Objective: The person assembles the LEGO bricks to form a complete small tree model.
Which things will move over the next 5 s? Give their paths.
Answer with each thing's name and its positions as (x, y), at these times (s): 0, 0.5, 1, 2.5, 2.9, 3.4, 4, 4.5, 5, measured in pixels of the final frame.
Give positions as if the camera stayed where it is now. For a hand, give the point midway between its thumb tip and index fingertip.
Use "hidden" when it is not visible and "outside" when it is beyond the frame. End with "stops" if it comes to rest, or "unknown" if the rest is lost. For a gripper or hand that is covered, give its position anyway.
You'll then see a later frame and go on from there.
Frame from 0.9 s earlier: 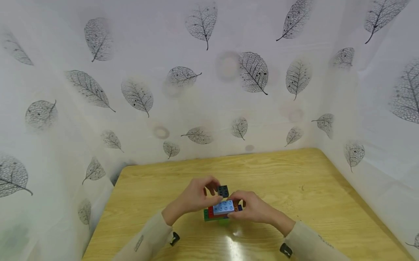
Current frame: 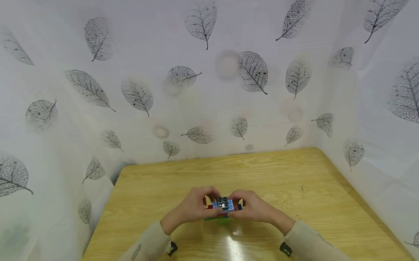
small black LEGO brick: (223, 202) (222, 203) (223, 203) (223, 202) (223, 204) (221, 190) (219, 171) stops
multicolored LEGO tree model: (224, 210) (224, 210) (225, 210) (225, 210) (224, 210) (224, 203) (221, 186) stops
left hand: (222, 205) (221, 208) (222, 207) (225, 207) (225, 208) (220, 195) (217, 177) (215, 180) (214, 181)
right hand: (227, 209) (227, 210) (227, 210) (227, 209) (227, 210) (228, 195) (228, 182) stops

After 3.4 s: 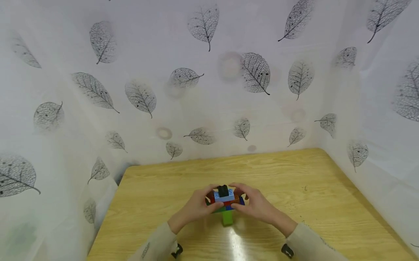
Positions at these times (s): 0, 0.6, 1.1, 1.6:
small black LEGO brick: (223, 191) (221, 172) stops
multicolored LEGO tree model: (226, 204) (223, 187) stops
left hand: (223, 196) (219, 178) (218, 181) (217, 182)
right hand: (230, 196) (231, 183) stops

